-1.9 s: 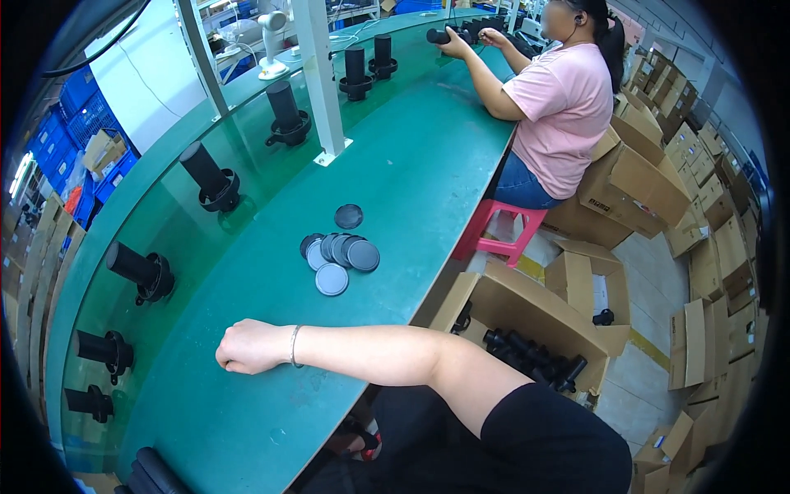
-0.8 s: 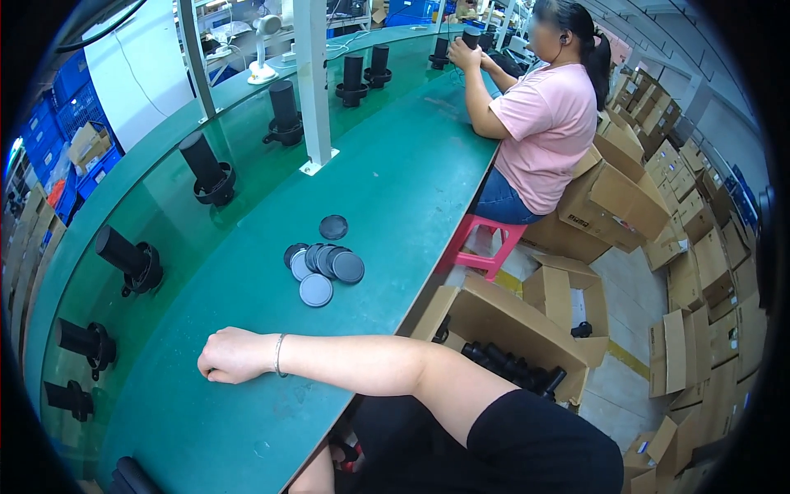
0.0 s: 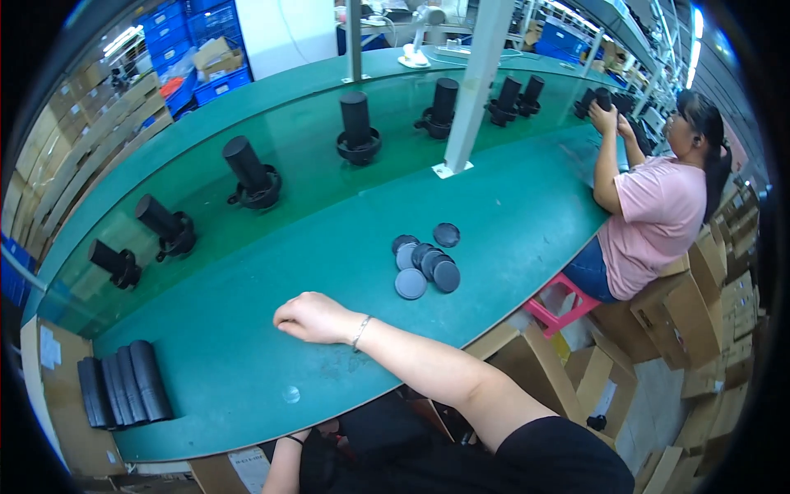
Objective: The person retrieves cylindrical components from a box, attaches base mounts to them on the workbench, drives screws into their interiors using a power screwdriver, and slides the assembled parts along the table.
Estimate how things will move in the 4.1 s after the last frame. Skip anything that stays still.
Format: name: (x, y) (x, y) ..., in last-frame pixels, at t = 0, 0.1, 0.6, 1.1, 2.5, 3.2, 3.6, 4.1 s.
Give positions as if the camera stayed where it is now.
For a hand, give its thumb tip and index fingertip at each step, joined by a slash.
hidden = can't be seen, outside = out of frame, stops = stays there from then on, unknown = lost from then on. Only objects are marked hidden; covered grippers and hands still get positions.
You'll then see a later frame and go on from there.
left hand: (315, 405)/(312, 396) (308, 408)/(303, 397) (283, 430)/(280, 422) (256, 466)/(262, 472) (287, 472)/(292, 471) (305, 469)/(298, 469) unknown
right hand: (284, 329)/(281, 328) (282, 330)/(279, 328) (289, 325)/(287, 323) (270, 355)/(267, 352) (257, 441)/(218, 430) (256, 439)/(216, 425) (257, 449)/(218, 436) (258, 456)/(221, 440)

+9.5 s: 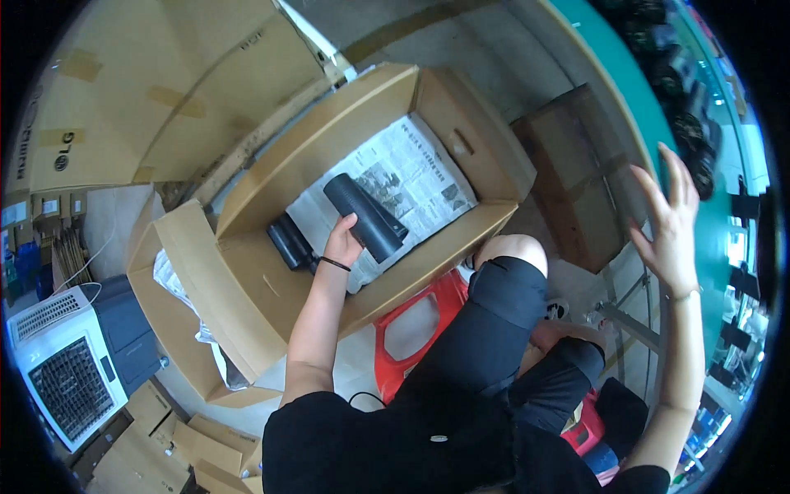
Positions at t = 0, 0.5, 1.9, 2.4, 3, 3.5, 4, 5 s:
black perforated cylinder: (388, 221) (604, 264) (738, 292) (742, 309) (746, 295) (681, 32) hidden hidden
black perforated cylinder: (360, 216) (564, 281) (731, 318) (727, 319) (727, 315) (725, 309) (730, 306) (726, 206)
left hand: (352, 216)/(363, 204) (561, 312)/(564, 214) (743, 258)/(734, 254) (747, 257)/(735, 281) (742, 273)/(741, 228) (660, 38)/(669, 6) (736, 218)/(746, 198) (708, 225)/(726, 196)
right hand: (649, 221)/(641, 167) (533, 378)/(625, 295) (735, 335)/(735, 305) (732, 331)/(731, 309) (730, 325)/(728, 303) (729, 323)/(728, 296) (731, 322)/(730, 294) (715, 298)/(721, 270)

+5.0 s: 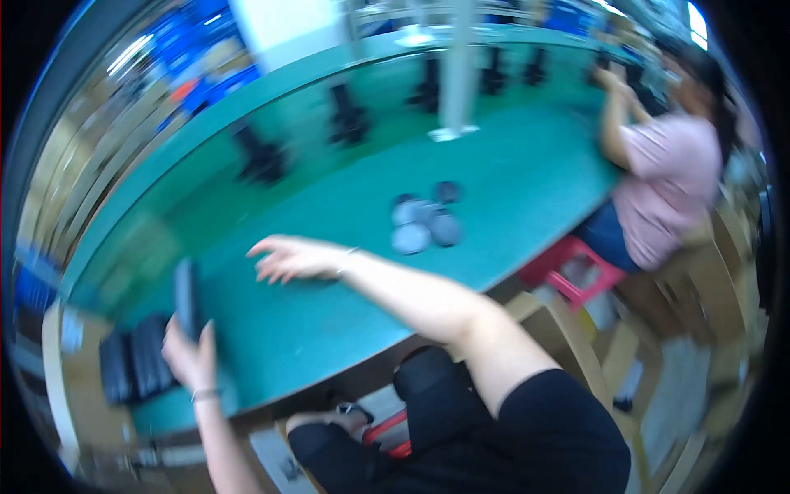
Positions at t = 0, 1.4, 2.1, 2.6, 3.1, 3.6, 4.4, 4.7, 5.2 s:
black perforated cylinder: (188, 303) (181, 312) (183, 311) (223, 227) (215, 194) (222, 195) (248, 179) stops
black perforated cylinder: (157, 352) (157, 352) (157, 352) (157, 352) (157, 352) (157, 352) (155, 339) (145, 298) (199, 190)
left hand: (207, 325)/(178, 313) (188, 334)/(162, 319) (189, 334)/(164, 319) (209, 235)/(223, 236) (225, 203)/(213, 201) (231, 202)/(204, 198) (188, 360)/(159, 340) (178, 306)/(153, 301) (199, 220)/(185, 222)
right hand: (269, 270)/(254, 253) (268, 267)/(267, 269) (270, 270)/(269, 272) (276, 264)/(271, 267) (266, 284)/(261, 278) (273, 286)/(266, 278) (291, 271)/(284, 267) (287, 276)/(281, 271) (277, 288)/(271, 280)

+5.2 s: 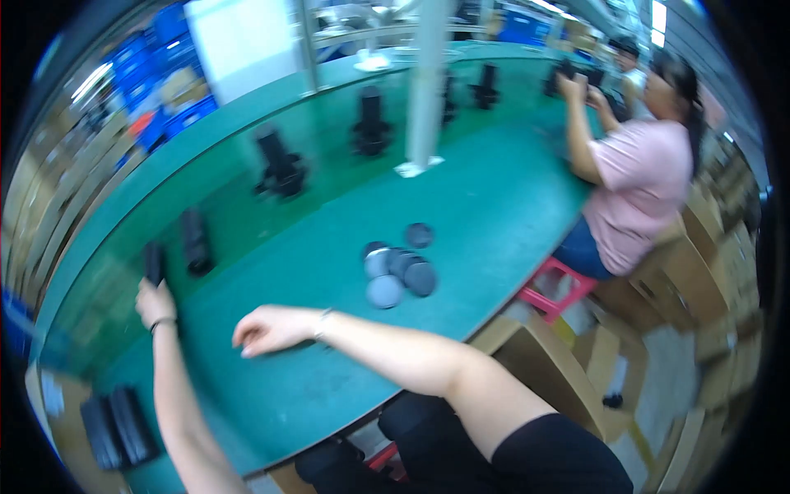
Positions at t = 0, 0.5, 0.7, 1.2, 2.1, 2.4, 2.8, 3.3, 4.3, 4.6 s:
black perforated cylinder: (154, 268) (222, 220) stops
black perforated cylinder: (133, 424) (137, 415) (136, 416) (133, 419) (138, 286) (146, 275) (163, 263) stops
left hand: (161, 280)/(148, 283) (142, 391)/(119, 377) (144, 419)/(121, 405) (144, 434)/(120, 421) (143, 298)/(128, 295) (147, 289)/(123, 279) (340, 486)/(341, 471) unknown
right hand: (251, 355)/(243, 345) (250, 351)/(244, 341) (249, 350)/(244, 341) (249, 352)/(243, 342) (252, 353)/(246, 347) (259, 348)/(254, 343) (257, 349)/(252, 343) (262, 356)/(260, 349) (274, 387)/(268, 377) (412, 469)/(378, 454)

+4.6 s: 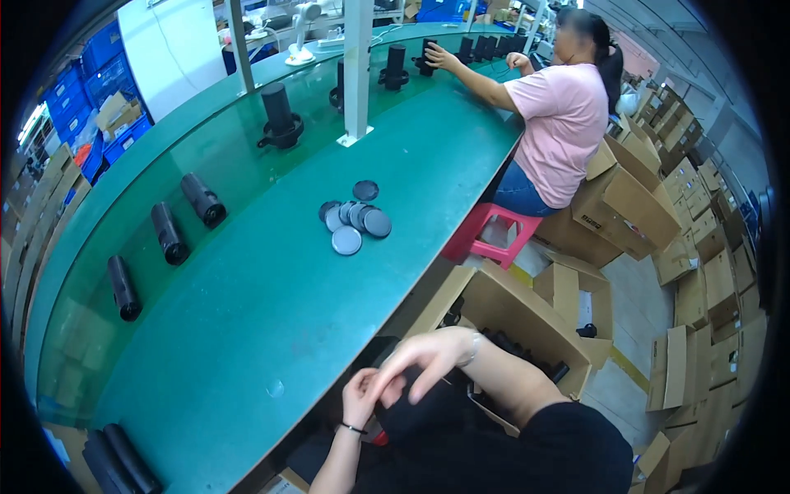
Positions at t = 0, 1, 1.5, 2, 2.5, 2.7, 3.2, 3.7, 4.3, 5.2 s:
black cylinder with ring base mount: (454, 312) (454, 312) (454, 312) (454, 312) (454, 312) (454, 312) (461, 310) (465, 317) (481, 334) (404, 341)
left hand: (382, 378)/(380, 371) (429, 345)/(431, 341) (431, 345)/(431, 341) (427, 351)/(428, 347) (416, 338)/(423, 335) (399, 328)/(417, 323) (386, 319)/(405, 317) (385, 320)/(401, 319) (475, 355)/(462, 342) (374, 315)/(407, 323)
right hand: (413, 401)/(375, 396) (460, 387)/(456, 388) (461, 384)/(459, 386) (462, 390)/(460, 392) (472, 371)/(470, 371) (466, 372)/(464, 374) (455, 319)/(457, 306) (465, 332)/(469, 321) (492, 340)/(478, 334) (487, 376)/(481, 368)

